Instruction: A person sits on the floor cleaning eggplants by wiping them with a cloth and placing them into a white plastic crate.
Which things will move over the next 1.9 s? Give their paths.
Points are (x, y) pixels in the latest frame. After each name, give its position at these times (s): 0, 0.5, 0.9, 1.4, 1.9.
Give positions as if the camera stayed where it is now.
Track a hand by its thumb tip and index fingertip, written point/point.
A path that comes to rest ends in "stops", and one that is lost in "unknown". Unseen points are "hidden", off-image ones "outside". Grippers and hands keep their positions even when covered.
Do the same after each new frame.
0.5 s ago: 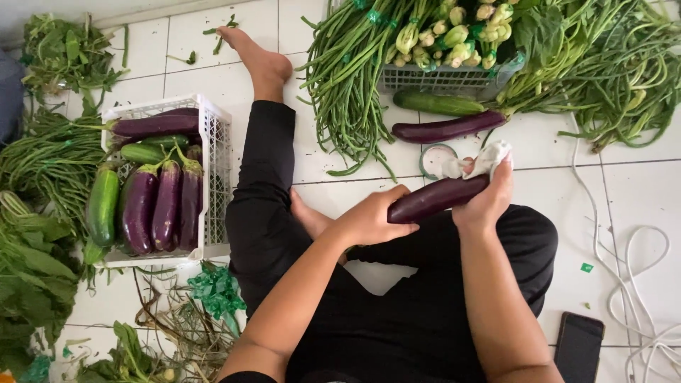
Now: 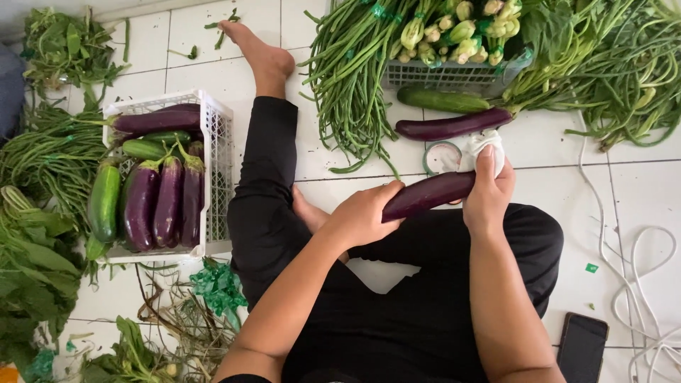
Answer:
long purple eggplant: (436, 194) (414, 176) (413, 179) (413, 169) (362, 129)
white cloth: (484, 152) (446, 152) (439, 154) (457, 152) (372, 182)
left hand: (397, 219)/(403, 191) (394, 206)/(389, 178) (394, 210)/(393, 174) (401, 206)/(392, 172) (360, 162)/(368, 141)
right hand: (493, 143)/(476, 157) (430, 163)/(428, 152) (426, 166)/(424, 146) (433, 178)/(436, 165) (366, 203)/(365, 169)

